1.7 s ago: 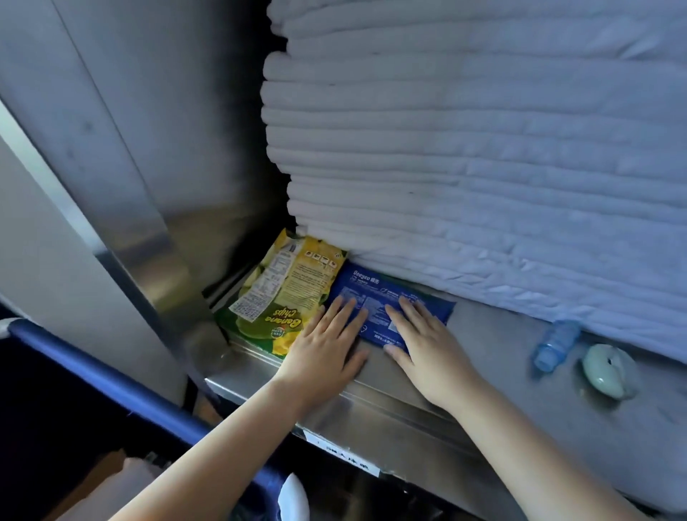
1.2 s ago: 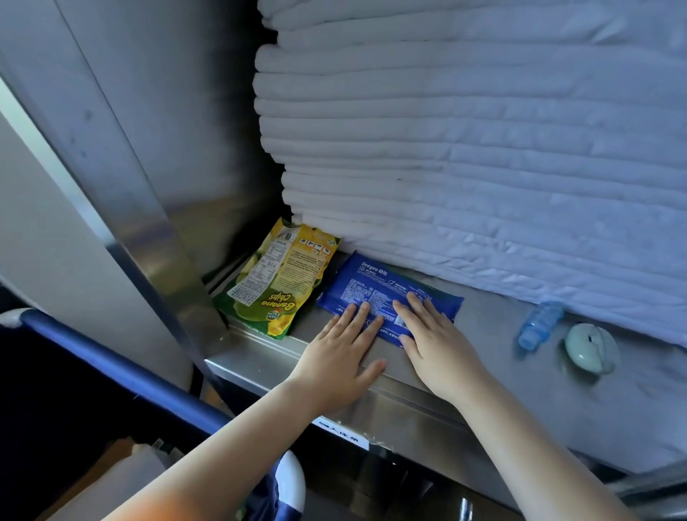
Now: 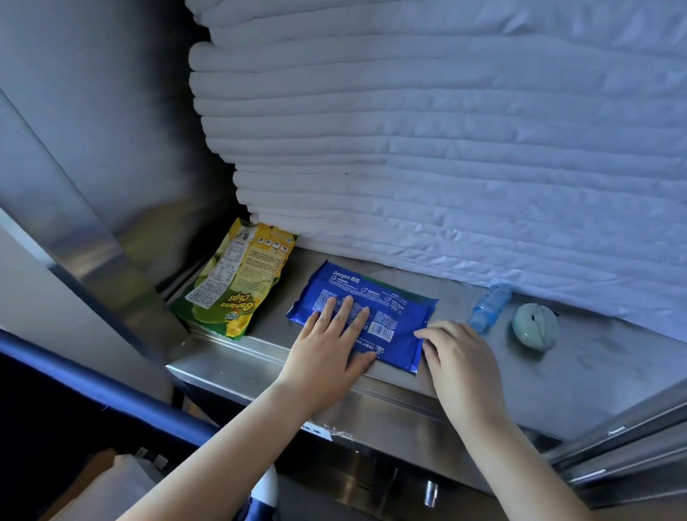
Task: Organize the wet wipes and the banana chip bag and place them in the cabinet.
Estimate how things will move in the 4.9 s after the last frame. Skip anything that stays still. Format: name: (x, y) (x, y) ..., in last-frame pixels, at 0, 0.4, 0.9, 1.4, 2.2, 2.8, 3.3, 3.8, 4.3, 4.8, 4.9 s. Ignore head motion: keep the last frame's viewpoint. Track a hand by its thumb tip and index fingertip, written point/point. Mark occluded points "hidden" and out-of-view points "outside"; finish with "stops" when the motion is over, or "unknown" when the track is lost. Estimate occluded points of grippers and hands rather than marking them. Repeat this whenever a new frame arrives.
blue wet wipes pack: (364, 315) (362, 309) (365, 312) (362, 294) (403, 261) (401, 269) (375, 262) (359, 319) (365, 331) (356, 325) (358, 324)
left hand: (374, 348)/(366, 299) (374, 351)/(366, 301) (346, 332)/(353, 299) (399, 331)/(394, 308) (375, 283)/(377, 285) (368, 291)/(374, 296) (358, 277)/(357, 224) (319, 317)/(322, 293) (371, 352)/(374, 313) (338, 311)/(353, 287) (351, 322)/(348, 290)
right hand: (426, 350)/(419, 339) (427, 337)/(421, 328) (427, 358)/(418, 343) (420, 308)/(414, 299) (352, 339)/(395, 261) (431, 260)/(363, 280) (348, 305)/(389, 222) (348, 356)/(359, 264) (384, 319)/(376, 293) (370, 356)/(370, 328) (388, 341)/(380, 324)

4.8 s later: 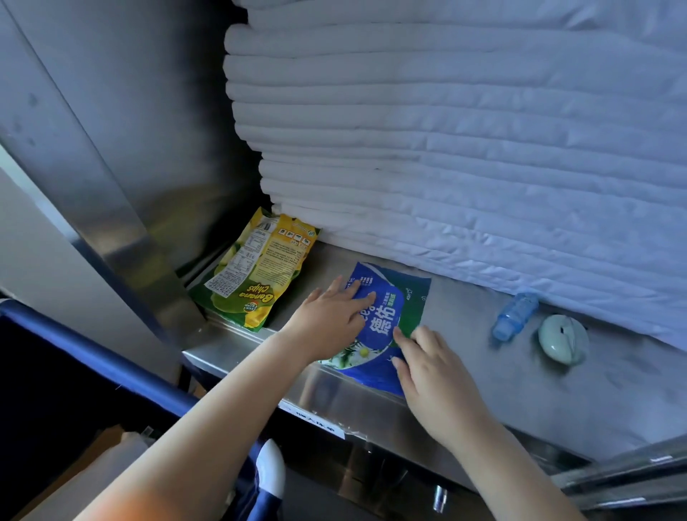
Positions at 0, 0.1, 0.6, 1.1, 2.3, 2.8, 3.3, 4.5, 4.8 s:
blue wet wipes pack: (378, 324) (380, 324) (379, 316) (372, 317) (361, 322) stops
green and yellow banana chips bag: (257, 269) (257, 269) (257, 269) (257, 269) (253, 269) (249, 259) (288, 238) (375, 311) (380, 304)
left hand: (359, 309)/(375, 285) (372, 321)/(369, 288) (342, 321)/(353, 291) (301, 316)/(300, 278) (239, 365)/(262, 339) (226, 329)/(247, 312) (215, 281)/(246, 275) (328, 309)/(334, 291) (308, 303)/(327, 279)
right hand: (391, 357)/(391, 328) (410, 343)/(401, 325) (394, 331)/(395, 301) (393, 333)/(395, 297) (313, 271)/(299, 267) (303, 253)/(299, 251) (338, 207)/(330, 204) (408, 235)/(398, 244) (372, 293)/(378, 239)

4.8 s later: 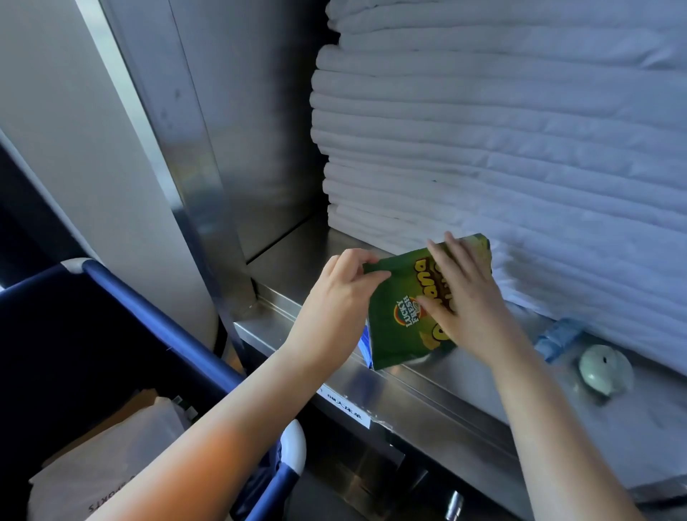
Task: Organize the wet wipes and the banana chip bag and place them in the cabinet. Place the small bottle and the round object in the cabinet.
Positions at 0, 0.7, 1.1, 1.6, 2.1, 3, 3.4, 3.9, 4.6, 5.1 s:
green and yellow banana chips bag: (425, 301) (425, 329) (407, 318) (372, 307) (316, 276) (301, 254) (299, 249) (299, 255) stops
small blue bottle: (558, 339) (558, 339) (558, 339) (558, 339) (558, 339) (558, 339) (558, 339) (558, 339) (552, 335) (534, 329)
left hand: (357, 292)/(378, 272) (390, 327)/(379, 293) (410, 371)/(406, 308) (383, 348)/(370, 294) (337, 309)/(315, 268) (319, 282)/(293, 252) (317, 276)/(291, 249) (450, 322)/(451, 295) (448, 315)/(454, 293) (429, 310)/(432, 287)
right hand: (417, 292)/(428, 243) (392, 319)/(402, 285) (434, 320)/(446, 289) (394, 303)/(402, 274) (340, 270)/(342, 246) (329, 264)/(329, 241) (334, 270)/(337, 240) (456, 359)/(464, 334) (523, 353)/(538, 331) (538, 323)/(542, 308)

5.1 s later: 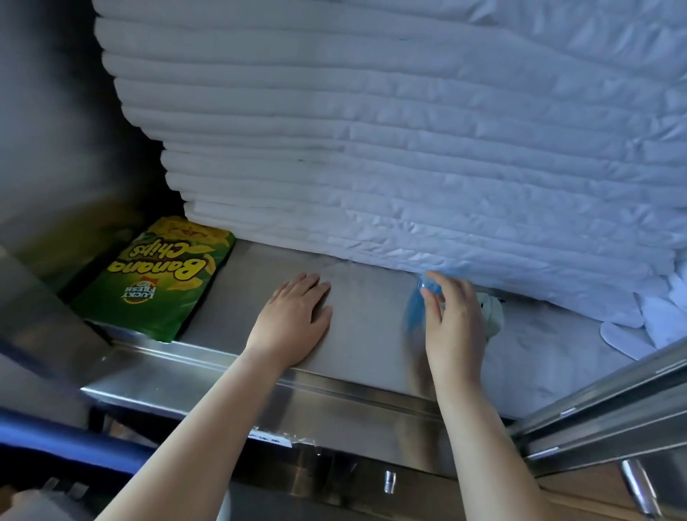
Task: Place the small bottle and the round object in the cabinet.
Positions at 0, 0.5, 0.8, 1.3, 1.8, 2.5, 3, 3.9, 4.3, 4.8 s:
small blue bottle: (425, 297) (405, 282) (405, 283) (275, 249) (230, 233) stops
round pale green object: (489, 315) (489, 315) (489, 315) (489, 315) (489, 315) (489, 315) (489, 315) (329, 299) (331, 295) (325, 298)
left hand: (328, 302)/(327, 275) (328, 302)/(327, 276) (320, 302)/(322, 279) (267, 304)/(280, 286) (262, 305)/(279, 286) (264, 305)/(279, 285) (264, 307)/(277, 287) (267, 306)/(279, 285) (268, 308)/(278, 285) (299, 317)/(303, 272)
right hand: (427, 289)/(428, 274) (414, 265)/(416, 242) (400, 292)/(409, 287) (273, 258)/(283, 248) (247, 243)/(251, 250) (235, 249)/(253, 258) (345, 277)/(352, 259) (329, 315)/(315, 284) (328, 310)/(340, 290) (338, 300)/(339, 297)

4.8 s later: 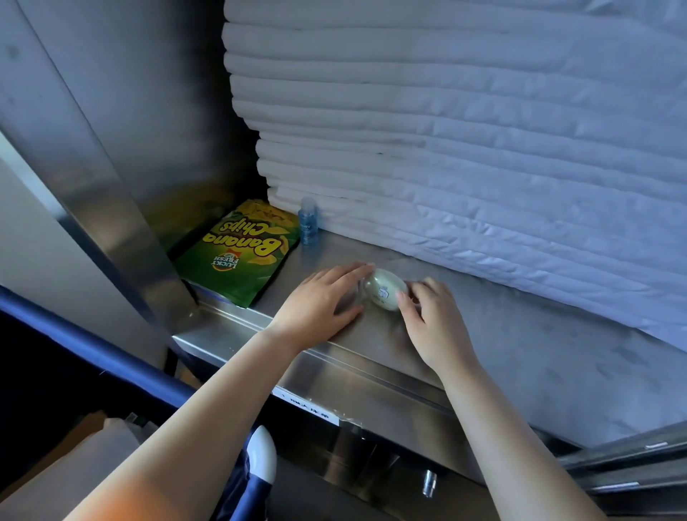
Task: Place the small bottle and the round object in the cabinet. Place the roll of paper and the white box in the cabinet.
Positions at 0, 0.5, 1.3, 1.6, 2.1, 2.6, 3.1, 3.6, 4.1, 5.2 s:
round pale green object: (386, 289) (389, 290) (381, 295) (376, 285) (332, 241) (333, 238) (332, 238) (332, 239) (339, 242) (339, 242)
left hand: (359, 304)/(368, 261) (363, 305)/(371, 265) (360, 305)/(361, 277) (346, 297)/(351, 276) (323, 303)/(329, 285) (321, 303)/(328, 287) (324, 306)/(327, 289) (324, 308)/(327, 290) (326, 307)/(327, 290) outside
right hand: (399, 293)/(400, 290) (401, 292)/(407, 289) (390, 315)/(394, 285) (383, 300)/(386, 275) (337, 251)/(342, 234) (350, 252)/(359, 229) (347, 272)/(335, 245) (346, 255)/(332, 233) (375, 297)/(384, 263) outside

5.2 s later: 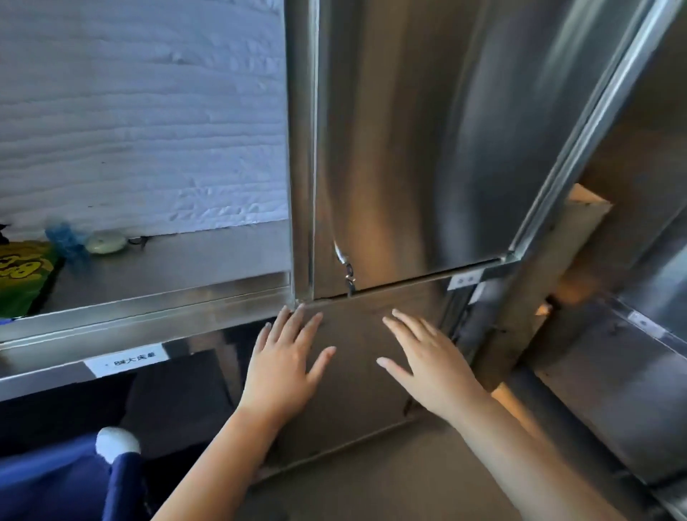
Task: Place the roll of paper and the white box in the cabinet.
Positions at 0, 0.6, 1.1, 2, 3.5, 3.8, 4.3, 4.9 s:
left hand: (332, 345)/(318, 313) outside outside outside outside outside outside outside
right hand: (376, 354)/(382, 312) outside outside outside outside outside outside outside

